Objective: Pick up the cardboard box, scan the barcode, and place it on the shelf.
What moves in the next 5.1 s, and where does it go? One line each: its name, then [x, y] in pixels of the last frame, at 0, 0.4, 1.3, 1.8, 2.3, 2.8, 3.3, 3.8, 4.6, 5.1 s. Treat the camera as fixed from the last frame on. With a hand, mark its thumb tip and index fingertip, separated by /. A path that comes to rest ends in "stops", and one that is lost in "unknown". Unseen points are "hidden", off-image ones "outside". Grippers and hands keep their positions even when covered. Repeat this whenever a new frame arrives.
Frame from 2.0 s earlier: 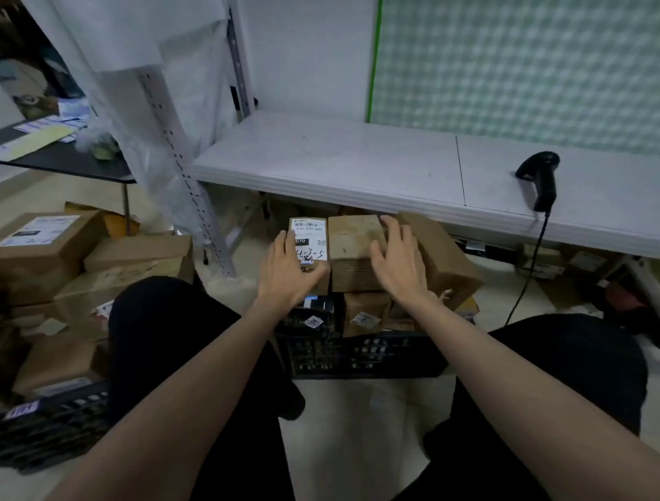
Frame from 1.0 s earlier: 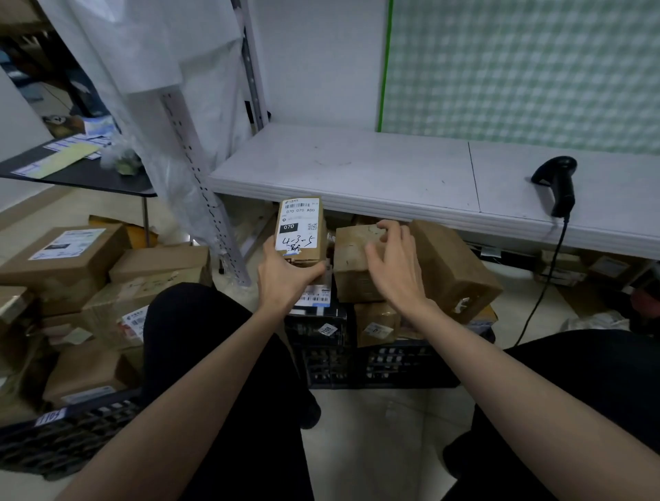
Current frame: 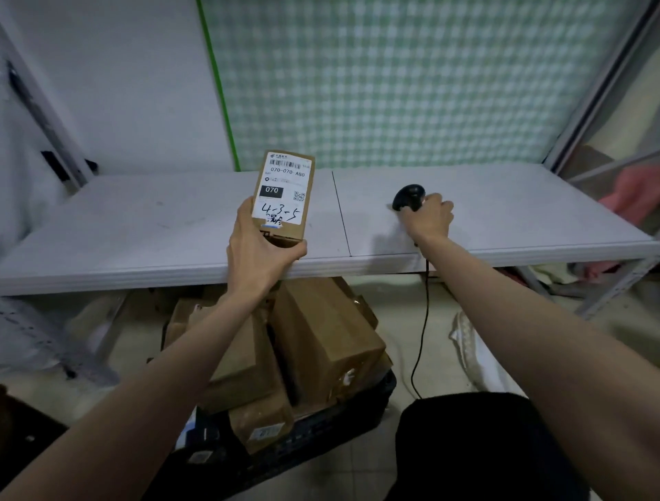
small cardboard box marked 4-3-5: [283, 197] [284, 193] [223, 193] [227, 194] [233, 189] [232, 189] [226, 189] [168, 179] [125, 173] [118, 176]
black handheld barcode scanner: [414, 207] [411, 207] [318, 189] [303, 183] [307, 190] [313, 177] [312, 176] [273, 187] [234, 183] [264, 200]
left hand: [305, 240]/[260, 199] [301, 235]/[262, 194] [243, 246]/[184, 190] [244, 249]/[192, 193] [252, 243]/[200, 189] [252, 243]/[197, 189] [247, 242]/[189, 190] [194, 211]/[149, 186] [141, 184]/[108, 177] [132, 197]/[73, 187]
right hand: [405, 208]/[427, 202] [408, 215]/[419, 212] [302, 194]/[303, 189] [285, 190]/[284, 180] [288, 192]/[288, 198] [291, 177]/[292, 182] [292, 175]/[292, 181] [275, 199]/[279, 202] [239, 198]/[243, 201] [268, 210]/[269, 214]

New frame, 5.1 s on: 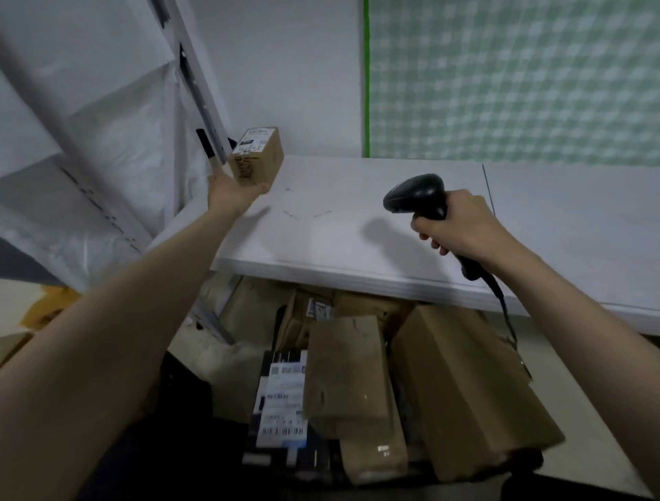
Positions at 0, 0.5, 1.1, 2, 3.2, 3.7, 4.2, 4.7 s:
cardboard box marked 4-2-1: [345, 374] [345, 374] [348, 356] [490, 222] [432, 201] [437, 204] [427, 203] [328, 158]
black handheld barcode scanner: [431, 214] [473, 276] [487, 305] [607, 246] [599, 269] [617, 278] [592, 265] [509, 203]
left hand: [272, 183]/[223, 168] [336, 338]/[288, 317] [376, 389]/[317, 345] [482, 248]/[471, 212] [430, 238]/[381, 204] [427, 239]/[381, 201] [413, 236]/[370, 201] [319, 151]/[316, 164]
right hand: [421, 220]/[421, 224] [466, 290]/[463, 291] [474, 315]/[478, 318] [563, 242]/[555, 237] [552, 247]/[547, 276] [565, 247]/[566, 272] [545, 235]/[546, 259] [472, 183]/[471, 197]

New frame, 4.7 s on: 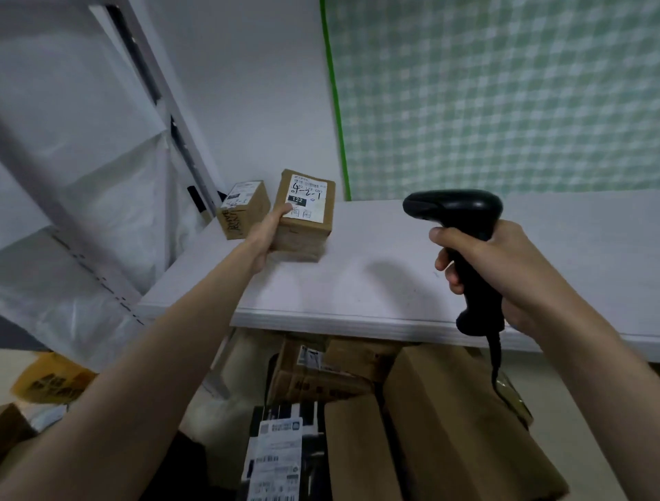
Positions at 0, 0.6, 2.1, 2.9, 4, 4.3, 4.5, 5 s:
cardboard box marked 4-2-1: [303, 212] [300, 210] [279, 210] stops
black box with white label: [284, 455] [284, 455] [307, 452] [264, 383] [382, 351] [404, 275] [409, 270] [388, 246]
black handheld barcode scanner: [469, 248] [469, 262] [499, 368] [502, 363] [495, 357] [527, 323] [535, 324] [542, 335]
left hand: [296, 205]/[296, 216] [325, 223]/[268, 212] outside [243, 453]/[225, 435] [383, 340]/[395, 298] [402, 304]/[352, 271] [408, 333]/[399, 316] [392, 284]/[364, 268]
right hand: [432, 231]/[434, 244] [433, 248]/[439, 268] [455, 358]/[459, 362] [460, 355]/[463, 361] [457, 390]/[439, 355] [476, 313]/[472, 315] [482, 311]/[483, 317] [498, 319]/[500, 348]

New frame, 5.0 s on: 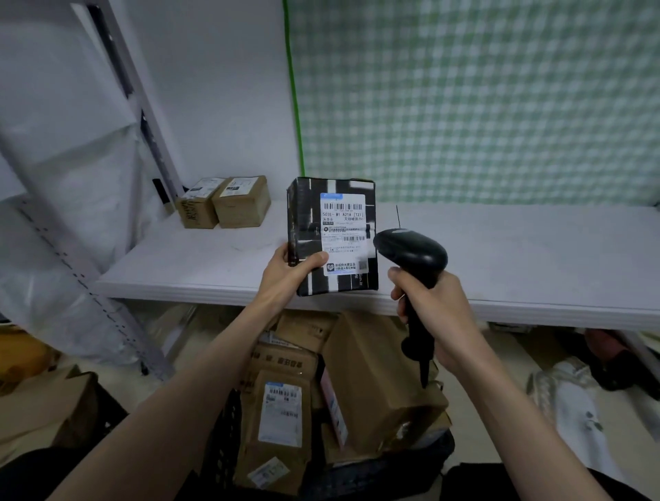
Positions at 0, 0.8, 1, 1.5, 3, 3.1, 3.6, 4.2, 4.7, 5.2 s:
black box with white label: [333, 236] [339, 236] [336, 235] [312, 230] [304, 203] [296, 201] [277, 195] [267, 195] [262, 198] [262, 198]
narrow cardboard box with blue-and-white label: [275, 432] [275, 432] [275, 432] [275, 432] [275, 432] [275, 432] [275, 432] [275, 432] [275, 432] [273, 459]
black handheld barcode scanner: [417, 279] [432, 270] [433, 268] [429, 260] [408, 249] [407, 249] [394, 252] [385, 260] [394, 293] [398, 310]
left hand: [326, 254]/[307, 244] [340, 255]/[316, 239] [332, 254]/[314, 239] [304, 222]/[304, 236] [331, 205]/[280, 195] [322, 204]/[273, 193] [289, 198]/[248, 185] [282, 206]/[243, 189] [270, 341]/[233, 325] [318, 456]/[245, 409]
right hand: [391, 270]/[392, 289] [404, 255]/[407, 280] [406, 254]/[409, 274] [401, 246]/[400, 258] [383, 237]/[384, 255] [382, 237]/[383, 256] [372, 241]/[374, 261] [363, 250]/[365, 263] [368, 286]/[369, 292] [373, 304]/[375, 308]

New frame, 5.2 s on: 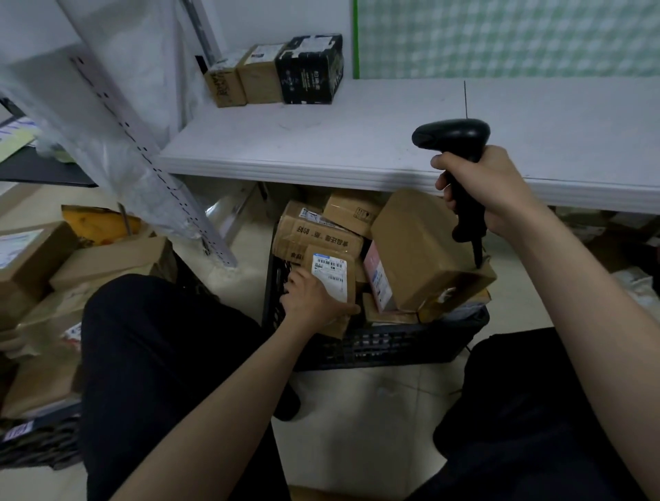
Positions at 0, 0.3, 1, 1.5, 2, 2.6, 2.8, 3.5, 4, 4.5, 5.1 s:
narrow cardboard box with blue-and-white label: [328, 289] [323, 290] [345, 137] [401, 101] [407, 101] [381, 78] [379, 72] [372, 59] [375, 53] stops
large cardboard box with white label: [426, 256] [426, 256] [426, 256] [426, 256] [426, 256] [426, 256] [426, 256] [426, 256] [426, 256] [423, 253] [379, 198]
black handheld barcode scanner: [461, 167] [474, 168] [489, 152] [500, 142] [502, 137] [516, 123] [507, 114] [497, 117] [489, 153] [491, 224] [467, 184]
left hand: [361, 310]/[297, 271] [352, 312]/[299, 277] [378, 186]/[310, 132] [425, 154]/[365, 96] [427, 160]/[366, 100] [405, 118]/[345, 96] [402, 102]/[344, 88] [389, 67]/[335, 65] [381, 144]/[333, 142] [429, 236]/[390, 231] [400, 181]/[347, 184]
right hand: [434, 160]/[435, 167] [447, 161]/[446, 167] [458, 141]/[455, 154] [469, 127]/[463, 147] [470, 114]/[465, 138] [484, 103]/[481, 123] [477, 98]/[476, 114] [469, 105]/[466, 121] [461, 148]/[461, 156] [464, 219]/[465, 227] [437, 172]/[431, 169]

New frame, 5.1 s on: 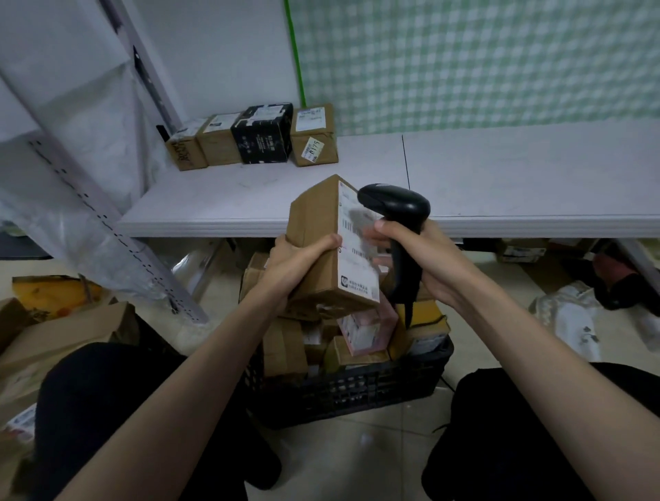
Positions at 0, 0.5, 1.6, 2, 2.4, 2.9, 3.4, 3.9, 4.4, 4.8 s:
large cardboard box with white label: [332, 248] [360, 217] [347, 166] [344, 163] [344, 164] [356, 151] [368, 157] [363, 153] [359, 138] [349, 126]
black handheld barcode scanner: [402, 231] [425, 218] [432, 206] [439, 218] [442, 217] [457, 204] [475, 179] [474, 184] [474, 181] [444, 173]
left hand: [344, 234]/[303, 237] [332, 205]/[341, 226] [357, 197]/[324, 189] [351, 194]/[316, 184] [350, 199]/[320, 184] [351, 179]/[345, 186] [363, 142]/[355, 165] [374, 153]/[319, 156] [391, 156]/[326, 157] [374, 137]/[312, 141]
right hand: [375, 224]/[371, 221] [401, 210]/[396, 206] [402, 201]/[404, 220] [409, 209]/[412, 223] [412, 208]/[415, 223] [428, 190]/[425, 202] [448, 166]/[444, 172] [446, 171]/[444, 178] [448, 170]/[446, 178] [421, 163]/[420, 173]

